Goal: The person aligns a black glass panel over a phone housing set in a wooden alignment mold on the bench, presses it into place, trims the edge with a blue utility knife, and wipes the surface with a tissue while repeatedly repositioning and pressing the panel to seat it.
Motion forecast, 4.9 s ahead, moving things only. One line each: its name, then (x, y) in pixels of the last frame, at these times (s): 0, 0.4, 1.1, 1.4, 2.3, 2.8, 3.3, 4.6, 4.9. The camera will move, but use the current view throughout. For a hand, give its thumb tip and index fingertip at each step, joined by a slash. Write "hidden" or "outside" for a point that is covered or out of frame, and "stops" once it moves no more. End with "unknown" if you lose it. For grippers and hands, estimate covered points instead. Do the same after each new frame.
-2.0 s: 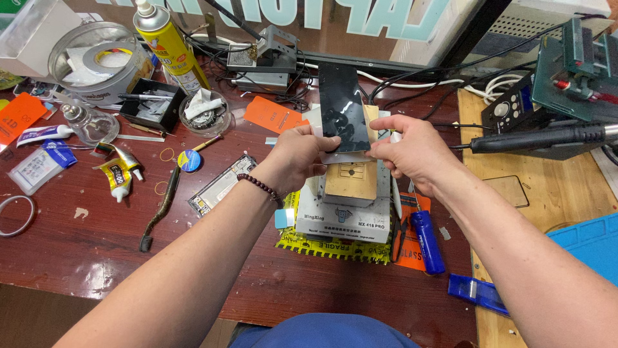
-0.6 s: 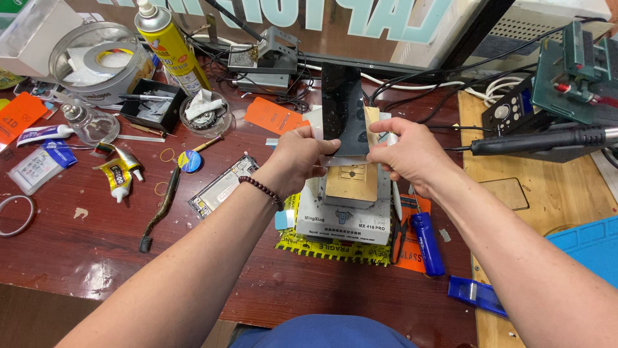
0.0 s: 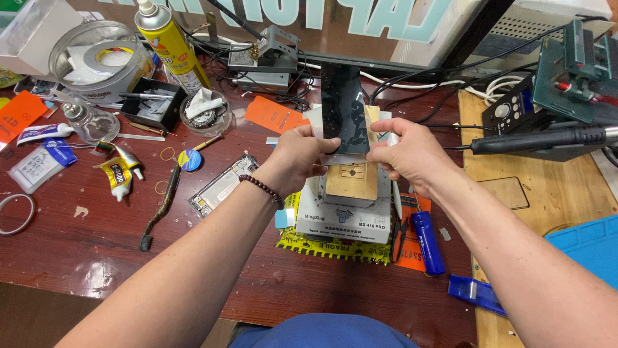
black glass phone screen panel: (344, 109) (344, 109) (344, 109) (344, 109) (342, 110) (341, 111) (341, 111) (344, 152) (345, 152)
white tissue: (391, 138) (389, 137) (388, 134) (389, 134) (393, 140) (392, 138) (394, 138) (392, 156) (395, 157)
left hand: (339, 141)/(331, 142) (339, 141)/(330, 142) (339, 141)/(330, 143) (340, 142)/(330, 144) (335, 143)/(331, 142) (335, 144)/(332, 142) (335, 144)/(330, 143) (333, 168)/(318, 173) (330, 162)/(320, 165)
right hand: (369, 159)/(371, 130) (369, 157)/(371, 131) (370, 157)/(373, 133) (371, 158)/(376, 133) (368, 155)/(375, 151) (370, 156)/(375, 151) (368, 153)/(373, 147) (372, 158)/(381, 167) (374, 159)/(381, 167)

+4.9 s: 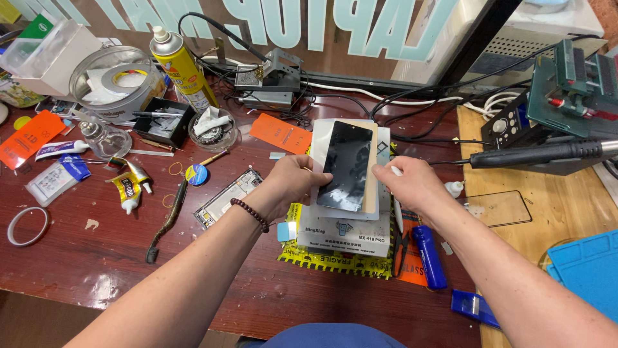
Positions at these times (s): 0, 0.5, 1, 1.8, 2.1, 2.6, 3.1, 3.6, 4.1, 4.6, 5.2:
black glass phone screen panel: (345, 166) (349, 168) (349, 169) (353, 162) (353, 162) (353, 162) (353, 162) (353, 162) (353, 162) (353, 162) (355, 151)
white tissue: (396, 171) (412, 157) (358, 141) (450, 212) (452, 163) (399, 123) (410, 133) (426, 133) (404, 136) (389, 152) (345, 177)
small translucent dropper bottle: (452, 189) (452, 189) (452, 189) (444, 194) (434, 146) (332, 138) (322, 151) (319, 154) (251, 133) (235, 141) (240, 144)
left hand: (331, 176)/(321, 179) (335, 170)/(317, 161) (360, 187)/(340, 137) (318, 145)/(305, 126) (344, 120)/(346, 98) (325, 154)/(323, 130) (301, 155)/(318, 142) (299, 163)/(314, 147) (264, 149)/(253, 131) (245, 153)/(226, 141) (342, 187)/(327, 170)
right hand: (375, 173)/(382, 181) (392, 158)/(395, 160) (356, 143)/(361, 139) (440, 200)/(448, 192) (439, 149)/(444, 144) (422, 107)/(412, 96) (435, 123)/(420, 120) (434, 120)/(425, 122) (419, 132)/(412, 126) (397, 142)/(392, 136) (350, 169)/(349, 166)

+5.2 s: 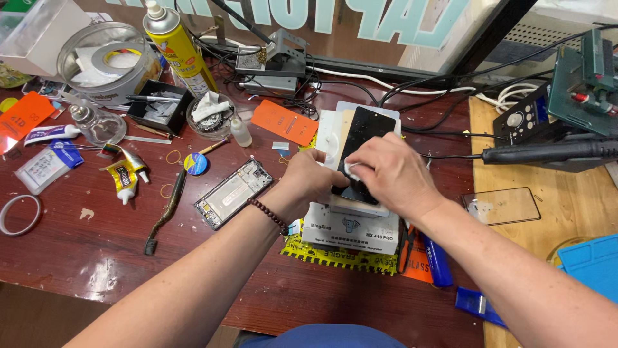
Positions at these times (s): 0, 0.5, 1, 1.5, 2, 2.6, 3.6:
black glass phone screen panel: (365, 145) (364, 159) (366, 152) (363, 158) (365, 148) (360, 161) (364, 157)
white tissue: (351, 170) (370, 133) (344, 168) (369, 135) (344, 172) (355, 138) (395, 113)
left hand: (348, 180)/(332, 161) (348, 181)/(337, 172) (349, 180)/(338, 173) (347, 181)/(337, 172) (349, 182)/(338, 172) (350, 182)/(339, 174) (348, 164)/(323, 135)
right hand: (357, 163)/(356, 159) (366, 135)/(366, 133) (353, 162)/(351, 160) (366, 139)/(365, 136) (354, 166)/(352, 163) (358, 134)/(359, 134) (393, 110)/(396, 110)

